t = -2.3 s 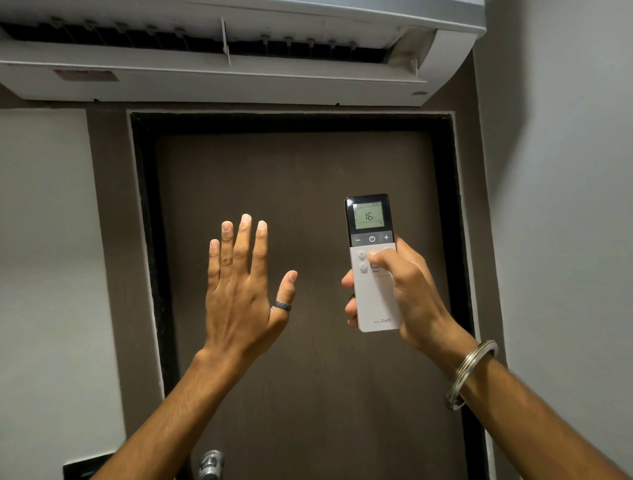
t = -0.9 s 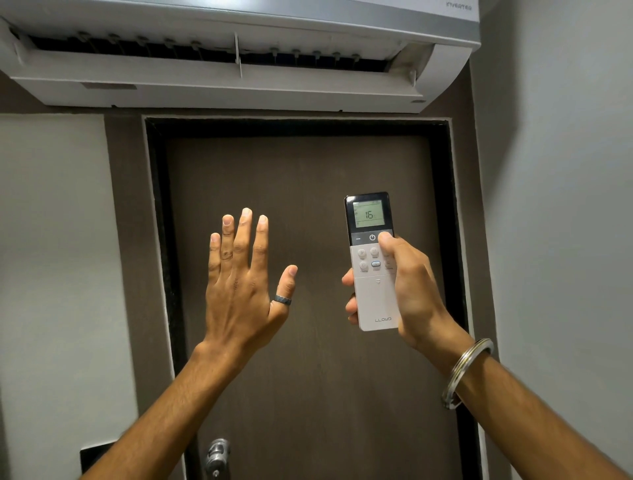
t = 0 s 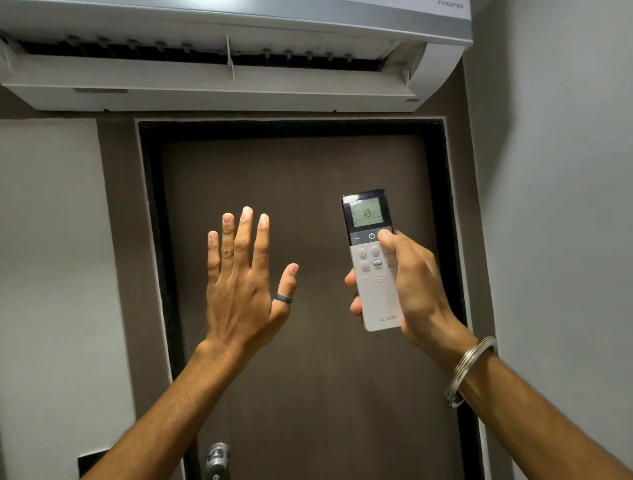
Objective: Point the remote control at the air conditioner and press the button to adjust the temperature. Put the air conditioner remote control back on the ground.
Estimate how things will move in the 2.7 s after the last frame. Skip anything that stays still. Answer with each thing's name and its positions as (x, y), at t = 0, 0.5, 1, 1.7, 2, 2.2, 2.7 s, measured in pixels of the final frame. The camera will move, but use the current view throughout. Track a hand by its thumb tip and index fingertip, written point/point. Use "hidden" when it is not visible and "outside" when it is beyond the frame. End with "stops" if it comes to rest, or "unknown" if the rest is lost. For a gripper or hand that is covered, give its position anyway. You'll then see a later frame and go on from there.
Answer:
white air conditioner remote control: (375, 260) (381, 259) (377, 258) (377, 259) (404, 386) outside outside
left hand: (291, 262)/(257, 215) (295, 261)/(263, 214) (293, 261)/(261, 215) (299, 261)/(268, 217) (354, 388)/(326, 341) outside outside
right hand: (383, 230)/(363, 248) (389, 229)/(368, 246) (384, 230)/(366, 248) (367, 235)/(363, 250) (386, 395)/(412, 378) outside outside

